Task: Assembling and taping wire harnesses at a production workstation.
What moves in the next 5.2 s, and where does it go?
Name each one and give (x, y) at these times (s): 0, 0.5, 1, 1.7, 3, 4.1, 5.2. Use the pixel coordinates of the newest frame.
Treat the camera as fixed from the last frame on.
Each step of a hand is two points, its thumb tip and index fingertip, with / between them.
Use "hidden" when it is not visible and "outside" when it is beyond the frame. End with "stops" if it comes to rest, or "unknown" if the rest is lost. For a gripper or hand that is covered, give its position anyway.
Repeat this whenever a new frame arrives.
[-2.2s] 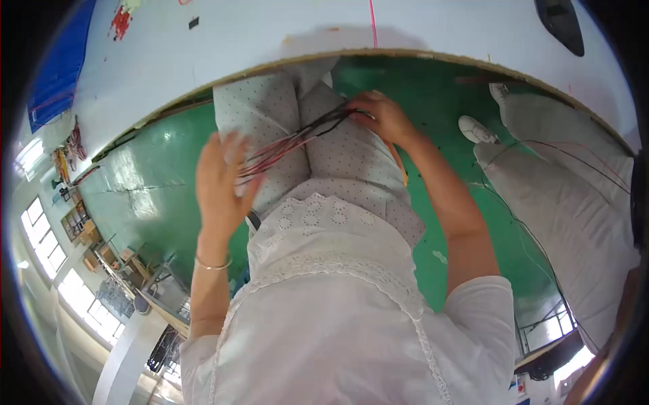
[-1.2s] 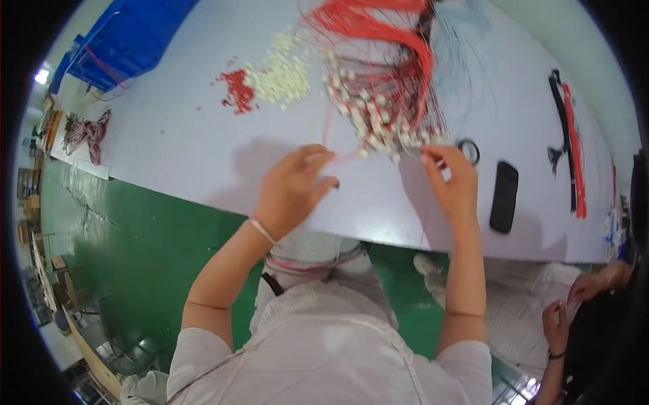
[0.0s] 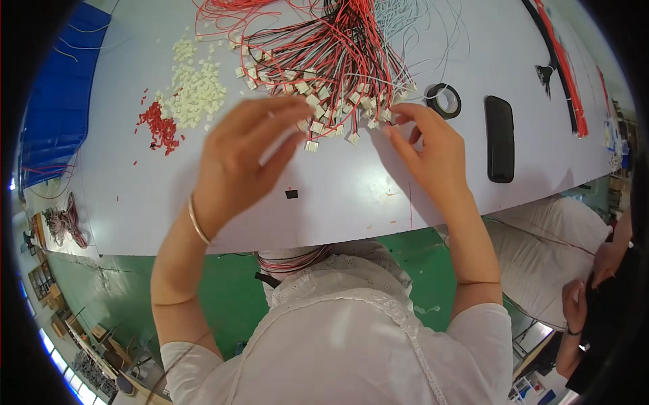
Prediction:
black electrical tape roll with brown core: (450, 176) (450, 176) (450, 176) (367, 245) (263, 270) (266, 277) (262, 272)
red, black and white wire harness with connector: (386, 115) (400, 223) (371, 252) (292, 234) (257, 246) (258, 247) (247, 256)
left hand: (297, 137)/(308, 111) (376, 202)/(403, 166) (335, 237)/(333, 189) (291, 258)/(305, 250) (254, 274)/(257, 259) (253, 267)/(258, 260) (243, 275)/(244, 263)
right hand: (394, 129)/(398, 111) (408, 253)/(413, 234) (378, 270)/(385, 266) (381, 256)/(375, 239) (275, 273)/(264, 260) (273, 276)/(264, 262) (271, 274)/(263, 253)

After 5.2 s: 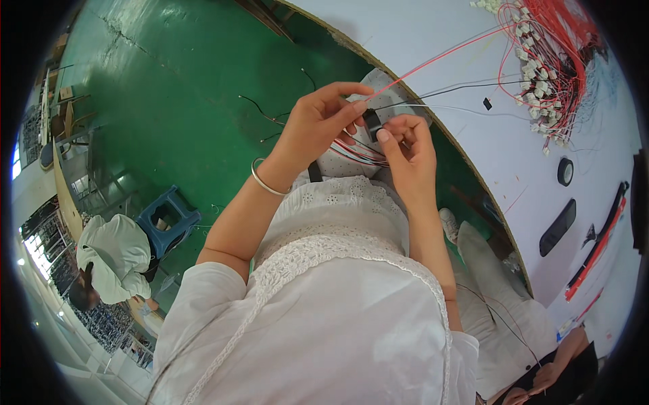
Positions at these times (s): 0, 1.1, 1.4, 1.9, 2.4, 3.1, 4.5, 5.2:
black electrical tape roll with brown core: (373, 124) (349, 92) (345, 86) (342, 83) (344, 87) (370, 127) (358, 121) (348, 136)
red, black and white wire harness with connector: (390, 96) (379, 91) (371, 89) (353, 104) (348, 103) (383, 99) (445, 109) (434, 108)
left hand: (363, 106)/(369, 99) (342, 102)/(345, 104) (339, 100)/(343, 98) (339, 107)/(342, 100) (332, 103)/(338, 103) (338, 110)/(343, 115) (342, 121)/(339, 125) (337, 124)/(344, 122)
right hand: (381, 134)/(394, 112) (364, 106)/(363, 84) (373, 120)/(372, 108) (351, 87)/(344, 71) (349, 83)/(342, 69) (383, 140)/(381, 119) (354, 103)/(364, 110) (395, 144)/(385, 133)

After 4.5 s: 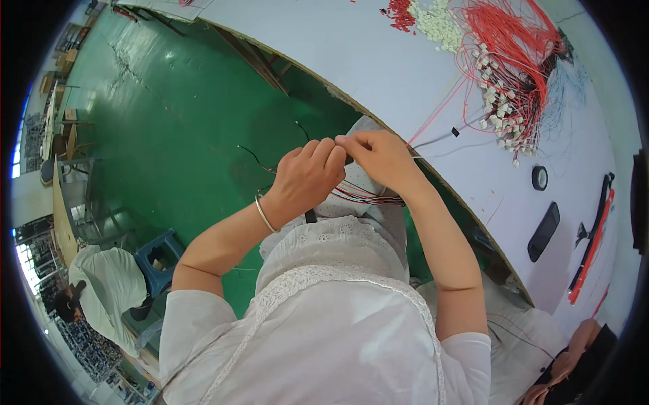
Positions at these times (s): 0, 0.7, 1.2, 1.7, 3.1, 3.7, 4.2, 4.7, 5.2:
black electrical tape roll with brown core: (348, 159) (341, 172) (357, 163) (359, 153) (359, 206) (331, 188) (341, 195) (331, 175) (346, 203)
red, black and white wire harness with connector: (418, 142) (408, 142) (415, 135) (414, 129) (377, 185) (398, 155) (367, 188) (345, 189) (378, 177)
left hand: (335, 160)/(333, 162) (331, 162)/(337, 160) (348, 172)/(341, 165) (340, 154)/(340, 167) (345, 203)/(341, 210) (338, 206)/(333, 204) (336, 210)/(340, 211) (335, 204)/(332, 201) (337, 214)/(337, 212)
right hand: (344, 144)/(353, 151) (379, 173)/(370, 165) (348, 140)/(364, 159) (377, 144)/(377, 159) (365, 223)/(370, 210) (334, 186)/(333, 167) (369, 220)/(371, 213) (337, 186)/(337, 174) (362, 214)/(361, 201)

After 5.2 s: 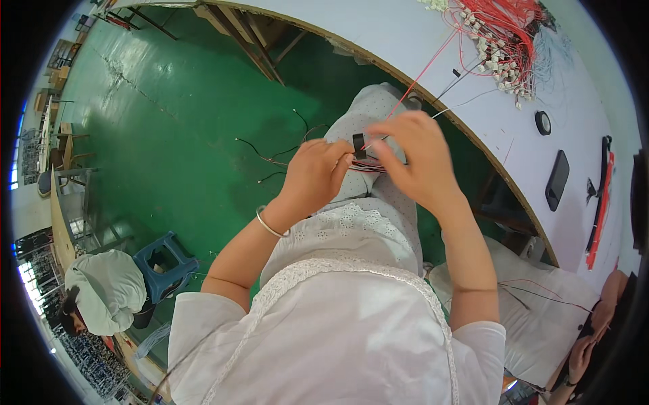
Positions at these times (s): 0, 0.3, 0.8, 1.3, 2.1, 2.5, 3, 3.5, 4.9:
black electrical tape roll with brown core: (359, 146) (361, 158) (356, 131) (354, 146) (343, 139) (368, 174) (344, 147) (377, 166) (355, 157)
red, black and white wire harness with connector: (390, 114) (413, 104) (426, 99) (377, 137) (413, 100) (380, 142) (406, 104) (368, 149) (379, 140)
left hand: (351, 158)/(351, 157) (350, 161)/(349, 159) (346, 159)/(346, 163) (351, 168)/(349, 169) (350, 164)/(341, 167) (345, 170)/(349, 176) (343, 165)/(335, 165) (334, 160)/(341, 173) (354, 166)/(349, 174)
right hand: (379, 147)/(377, 132) (351, 136)/(353, 131) (363, 141)/(357, 125) (385, 162)/(385, 145) (335, 140)/(347, 132) (390, 188)/(381, 168) (338, 147)/(347, 139) (389, 173)/(380, 152) (390, 175)/(386, 157)

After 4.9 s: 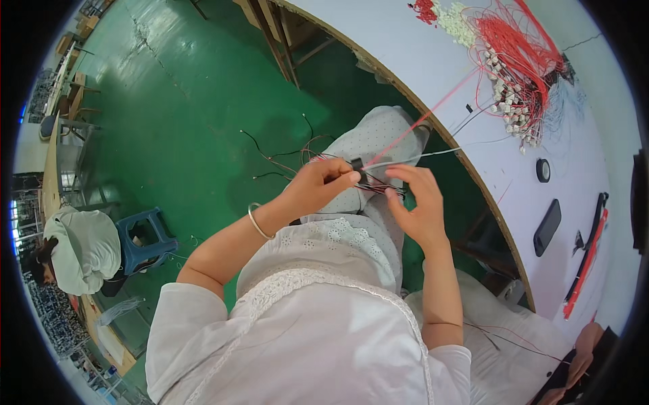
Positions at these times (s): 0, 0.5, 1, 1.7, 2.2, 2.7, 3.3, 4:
black electrical tape roll with brown core: (358, 170) (351, 144) (382, 183) (379, 186) (376, 189) (368, 167) (378, 178) (370, 207)
red, black and white wire harness with connector: (385, 158) (424, 122) (388, 166) (417, 130) (386, 171) (383, 153) (410, 141) (386, 184)
left hand: (355, 178)/(349, 185) (349, 169)/(347, 169) (358, 175)/(361, 187) (352, 175)/(347, 177) (354, 181)/(365, 193) (351, 173)/(349, 171) (354, 185)/(351, 190) (360, 201)/(358, 197)
right hand: (388, 194)/(389, 175) (362, 154)/(357, 138) (388, 192)/(394, 177) (348, 147)/(351, 144) (389, 200)/(394, 179) (388, 165)/(394, 155) (386, 182)/(379, 163) (372, 207)/(378, 204)

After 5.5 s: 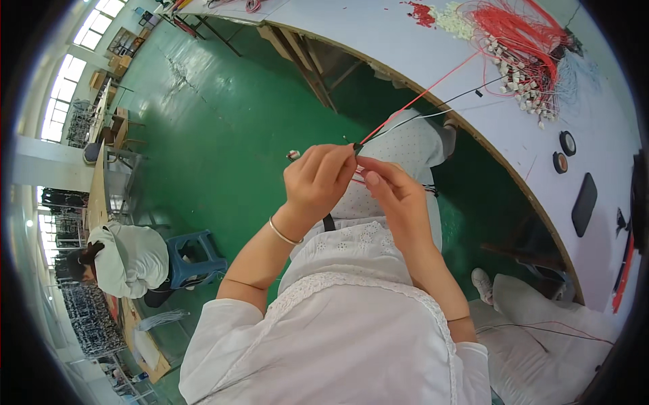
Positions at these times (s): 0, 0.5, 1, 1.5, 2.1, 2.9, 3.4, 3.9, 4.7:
red, black and white wire harness with connector: (377, 132) (382, 151) (389, 158) (461, 143) (490, 241) (484, 191) (511, 186) (517, 160) (531, 138)
left hand: (346, 153)/(349, 145) (354, 180)/(356, 177) (326, 210)/(330, 221) (379, 155)/(401, 157) (504, 112)/(518, 122) (373, 265)/(380, 266) (544, 212)/(553, 201) (538, 91)/(546, 120) (522, 77)/(541, 94)
right hand: (371, 180)/(365, 162) (366, 168)/(356, 167) (379, 170)/(367, 169) (445, 162)/(425, 166) (435, 380)/(424, 381) (537, 113)/(526, 116) (519, 229)/(500, 244) (503, 225)/(498, 213) (528, 149)/(511, 150)

